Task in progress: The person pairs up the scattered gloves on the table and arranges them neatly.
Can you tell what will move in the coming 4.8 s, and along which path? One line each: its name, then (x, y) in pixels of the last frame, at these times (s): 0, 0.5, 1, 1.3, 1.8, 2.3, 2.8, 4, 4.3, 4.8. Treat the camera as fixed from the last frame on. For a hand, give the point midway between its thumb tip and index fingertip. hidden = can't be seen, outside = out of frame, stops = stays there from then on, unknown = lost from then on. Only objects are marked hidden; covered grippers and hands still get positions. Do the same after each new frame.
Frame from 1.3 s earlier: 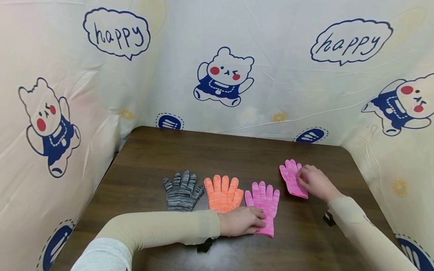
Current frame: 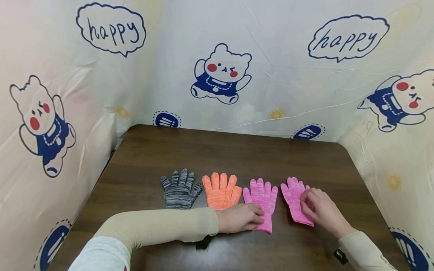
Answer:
pink knit glove: (298, 202) (297, 206) (296, 207) (297, 207) (298, 207) (298, 206) (298, 206) (296, 200) (290, 200) (278, 200)
left hand: (255, 226) (255, 226) (255, 225) (263, 227) (281, 232) (287, 235) (289, 237) (283, 230) (274, 229) (263, 229)
right hand: (296, 205) (293, 212) (294, 206) (297, 192) (290, 185) (289, 185) (290, 185) (293, 177) (287, 177) (273, 175)

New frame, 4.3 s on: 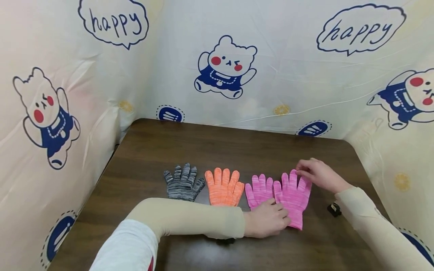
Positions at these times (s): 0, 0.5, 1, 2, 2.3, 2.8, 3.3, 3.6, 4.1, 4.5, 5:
pink knit glove: (294, 198) (281, 197) (269, 198) (264, 199) stops
left hand: (276, 226) (265, 226) (254, 228) (253, 230) (253, 227) (252, 224) (254, 224) (255, 222) stops
right hand: (291, 175) (277, 172) (264, 172) (258, 176) (262, 175) (265, 179) stops

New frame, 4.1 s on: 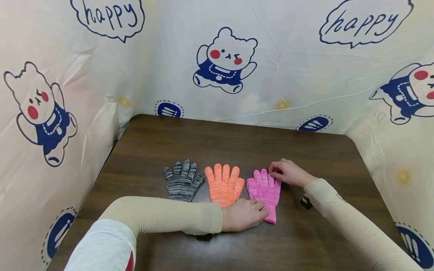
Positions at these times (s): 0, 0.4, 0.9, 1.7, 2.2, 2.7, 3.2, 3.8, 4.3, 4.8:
right hand: (264, 176) (265, 176) (265, 176) (273, 181) (274, 177) (270, 179) (269, 176) (269, 179) (269, 179) (266, 175)

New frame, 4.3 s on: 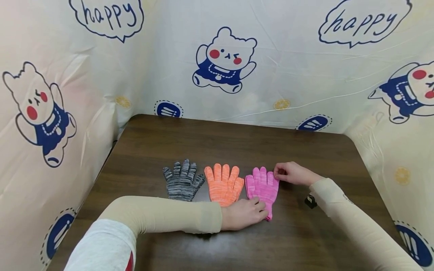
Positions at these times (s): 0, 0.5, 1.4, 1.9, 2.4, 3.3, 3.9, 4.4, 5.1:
right hand: (269, 178) (265, 174) (265, 173) (261, 171) (261, 171) (252, 172) (253, 171) (247, 175) (245, 177)

